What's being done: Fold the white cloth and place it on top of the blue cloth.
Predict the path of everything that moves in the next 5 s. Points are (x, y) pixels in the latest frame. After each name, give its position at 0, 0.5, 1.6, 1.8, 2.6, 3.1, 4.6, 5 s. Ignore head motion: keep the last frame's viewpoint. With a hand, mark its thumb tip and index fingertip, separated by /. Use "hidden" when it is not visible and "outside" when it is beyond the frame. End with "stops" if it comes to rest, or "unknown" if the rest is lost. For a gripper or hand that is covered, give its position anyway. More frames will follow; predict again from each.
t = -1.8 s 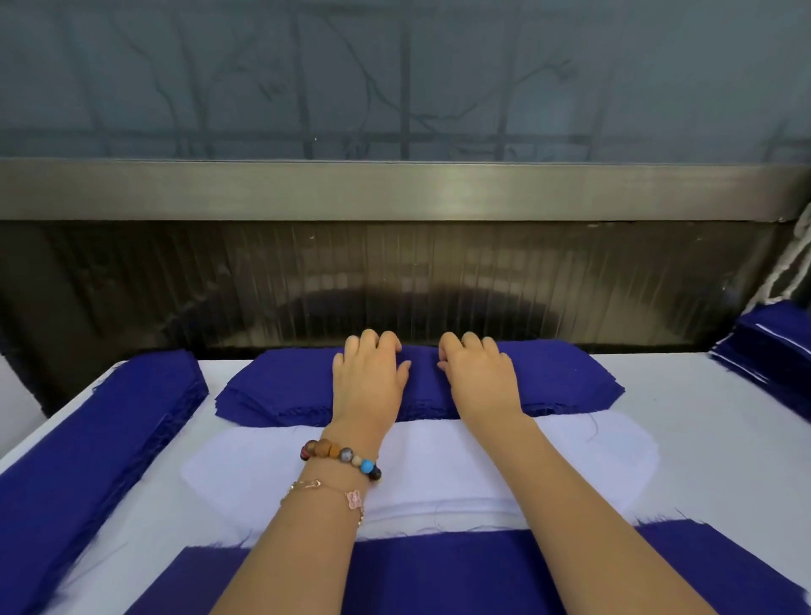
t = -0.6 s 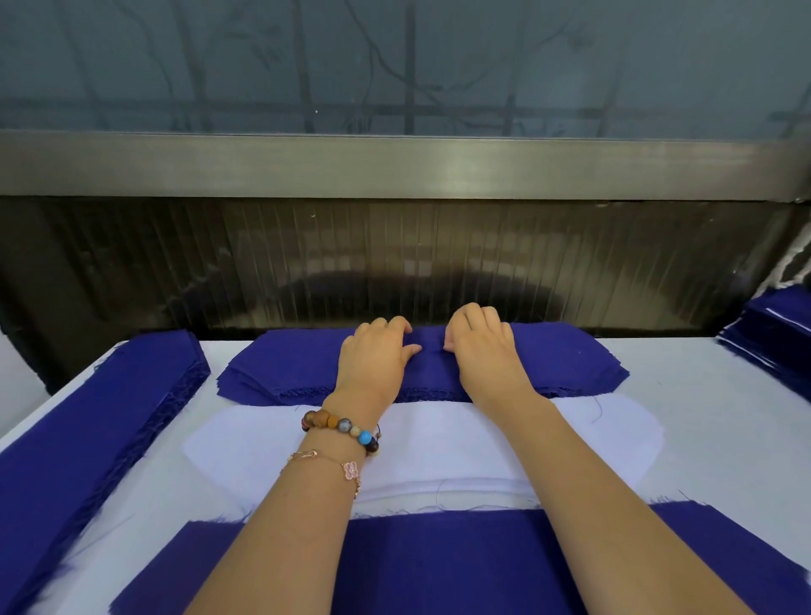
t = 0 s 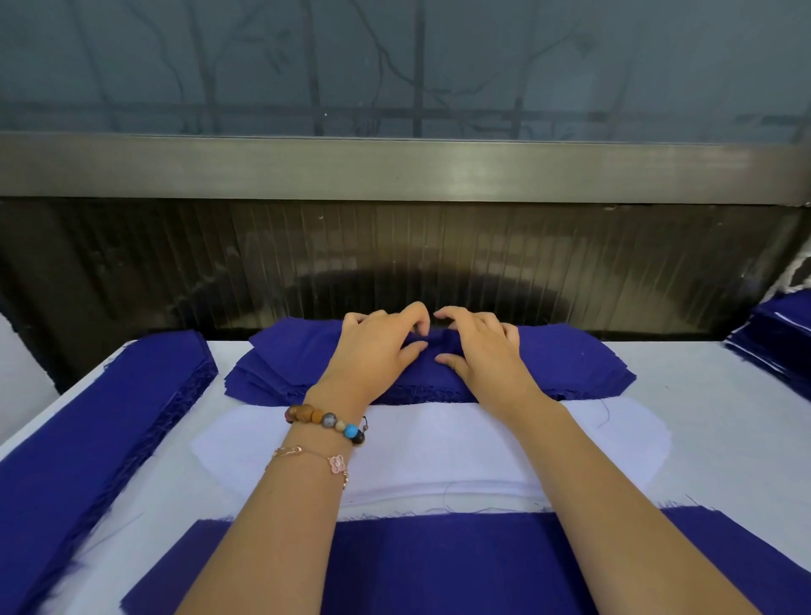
blue cloth piece: (428, 355) (424, 349) (437, 352) (440, 348) (458, 548) (465, 571) (460, 562) (471, 570)
left hand: (424, 338)/(425, 330) (342, 343)/(330, 334) (269, 330)/(273, 319) (256, 313)/(253, 319) (197, 531)/(188, 555) (204, 543)/(198, 544) (159, 561)/(183, 540) (298, 609)/(308, 579)
right hand: (434, 349)/(435, 310) (502, 343)/(498, 326) (594, 335)/(600, 334) (612, 331)/(623, 324) (736, 527)/(758, 555) (745, 539)/(750, 551) (791, 568)/(754, 536) (752, 569)/(689, 562)

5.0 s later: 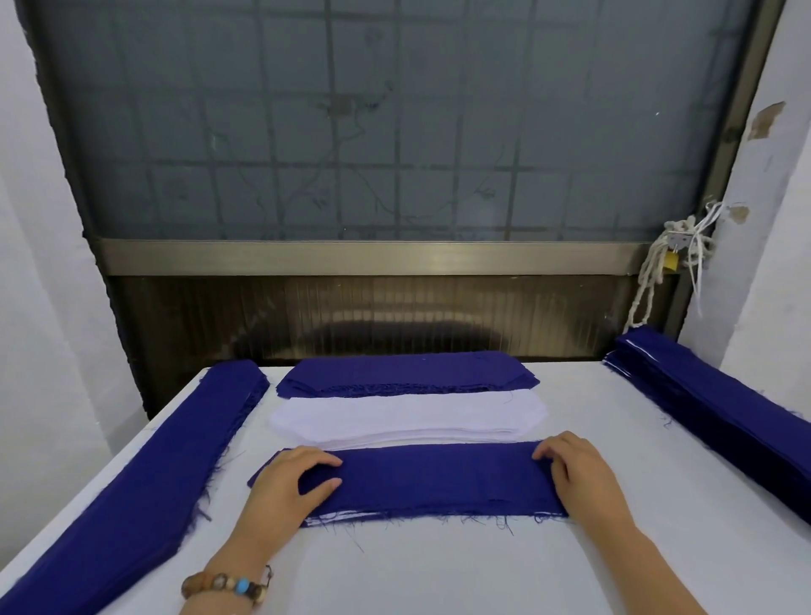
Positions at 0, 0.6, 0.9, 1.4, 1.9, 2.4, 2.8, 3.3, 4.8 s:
blue cloth piece: (428, 478) (430, 481) (427, 503) stops
left hand: (338, 483)/(343, 466) (338, 476)/(335, 478) (382, 416)/(384, 417) (420, 398)/(415, 399) (417, 399)/(413, 393) (416, 400)/(409, 388) (417, 403)/(413, 393) (412, 397)/(404, 396) (324, 394)/(324, 399)
right hand: (566, 461)/(538, 461) (559, 449)/(541, 457) (499, 412)/(486, 409) (429, 403)/(428, 396) (431, 402)/(433, 390) (434, 405)/(430, 393) (432, 406)/(427, 391) (431, 404)/(429, 395) (523, 395)/(529, 391)

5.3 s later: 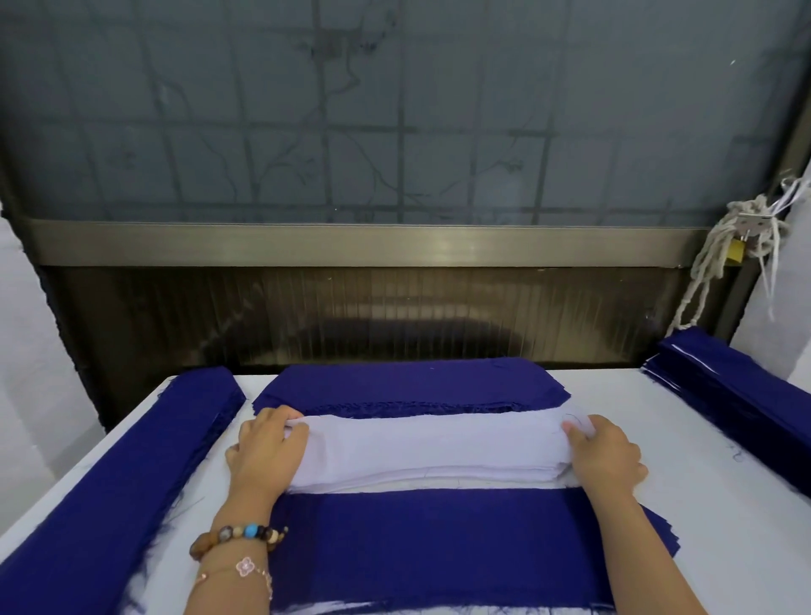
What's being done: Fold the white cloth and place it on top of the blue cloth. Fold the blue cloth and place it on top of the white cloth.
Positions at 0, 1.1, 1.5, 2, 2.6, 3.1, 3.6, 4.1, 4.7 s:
white cloth piece: (431, 443) (431, 448) (430, 512) (431, 519) (436, 534) stops
left hand: (294, 423)/(302, 421) (269, 425)/(266, 430) (255, 494)/(248, 508) (254, 504)/(232, 525) (256, 512)/(248, 515) (254, 513)/(254, 500) (275, 527)/(280, 526) (287, 442)/(287, 450) (301, 428)/(287, 411)
right hand: (575, 419)/(586, 427) (593, 423)/(597, 430) (613, 477)/(619, 496) (619, 471)/(622, 483) (620, 495)/(628, 503) (629, 497)/(635, 486) (602, 502)/(600, 510) (587, 448)/(581, 448) (527, 425)/(536, 412)

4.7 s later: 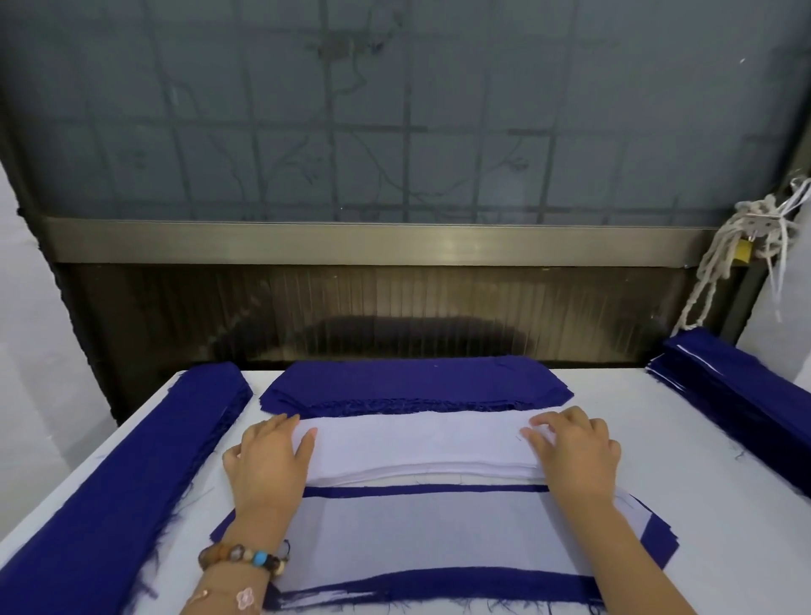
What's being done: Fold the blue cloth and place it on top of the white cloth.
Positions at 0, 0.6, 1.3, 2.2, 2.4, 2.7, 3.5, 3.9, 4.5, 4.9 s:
white cloth piece: (421, 441) (418, 441) (413, 440) (420, 441) (429, 439) (429, 438) (426, 438) (429, 443) (434, 515) (432, 507)
left hand: (306, 424)/(292, 406) (305, 434)/(304, 429) (330, 435)/(334, 424) (305, 430)/(311, 430) (298, 430)/(304, 423) (283, 426)/(278, 420) (272, 419)/(269, 417) (266, 419)/(263, 416) (260, 502)/(260, 512) (255, 493)/(246, 507)
right hand: (529, 423)/(538, 411) (528, 424)/(531, 410) (489, 442)/(480, 434) (514, 425)/(514, 413) (556, 426)/(559, 418) (578, 424)/(577, 426) (581, 409)/(590, 405) (601, 424)/(609, 419) (634, 495)/(631, 493) (633, 484)/(647, 498)

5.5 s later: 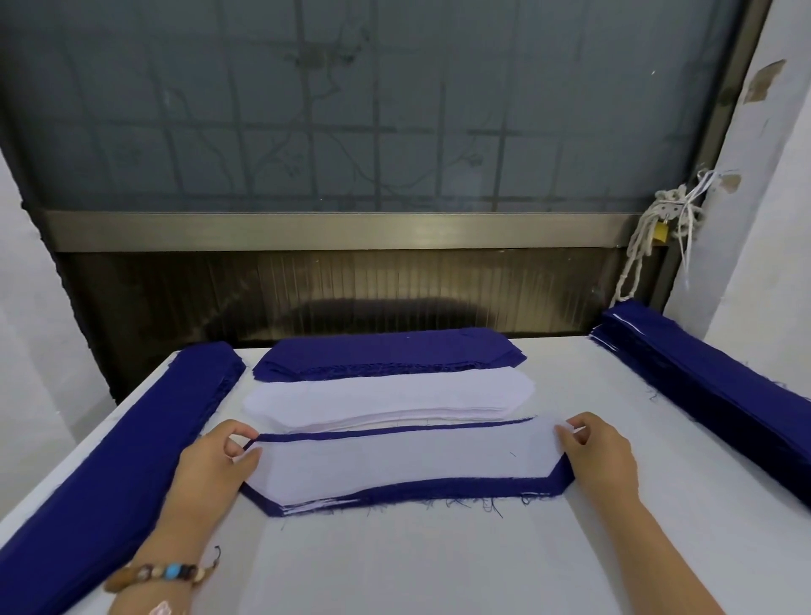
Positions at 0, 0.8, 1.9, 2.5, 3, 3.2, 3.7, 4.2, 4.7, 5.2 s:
left hand: (255, 449)/(254, 442) (287, 463)/(302, 458) (292, 447)/(294, 457) (326, 376)/(327, 375) (376, 345)/(377, 349) (374, 341)/(372, 346) (368, 345)/(366, 333) (375, 340)/(370, 347) (370, 352)/(389, 336) (373, 344)/(378, 332)
right hand: (565, 427)/(566, 436) (556, 438)/(534, 439) (532, 430)/(525, 432) (483, 375)/(468, 361) (418, 343)/(411, 340) (411, 342)/(414, 342) (416, 344)/(419, 338) (422, 345)/(419, 333) (399, 354)/(404, 354) (404, 343)/(393, 318)

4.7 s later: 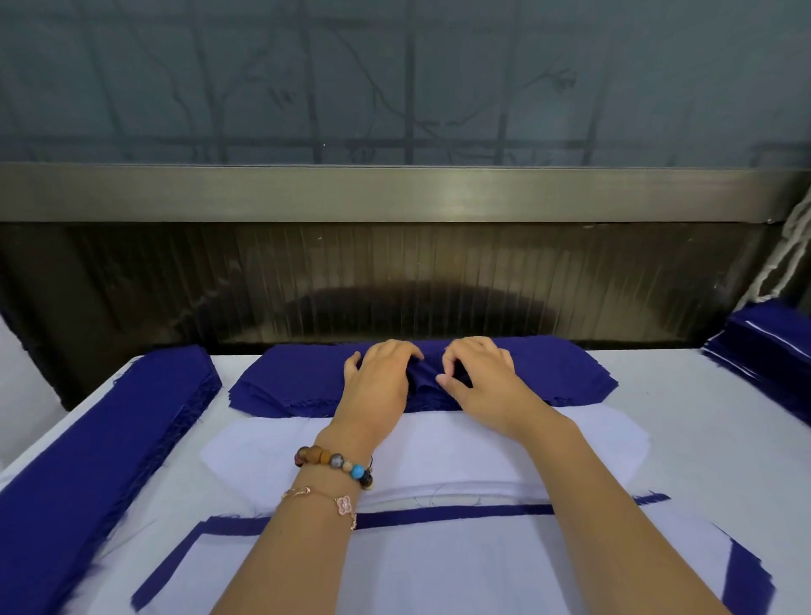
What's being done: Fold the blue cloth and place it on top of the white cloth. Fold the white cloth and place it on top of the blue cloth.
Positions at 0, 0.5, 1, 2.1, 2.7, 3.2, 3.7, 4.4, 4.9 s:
blue cloth piece: (426, 369) (427, 367) (426, 370) (423, 368) (444, 389) (449, 556) (457, 582) (459, 591) (460, 598)
left hand: (394, 371)/(421, 348) (398, 361)/(405, 342) (311, 363)/(308, 351) (255, 347)/(250, 361) (249, 363)/(248, 379) (188, 528)/(176, 559) (185, 555)/(166, 533) (172, 562)/(178, 557) (171, 565)/(183, 566)
right hand: (436, 377)/(444, 379) (444, 362)/(428, 324) (536, 365)/(548, 357) (586, 349)/(602, 347) (653, 371)/(658, 375) (698, 496)/(704, 509) (698, 512)/(709, 524) (723, 528)/(718, 531) (725, 527)/(722, 534)

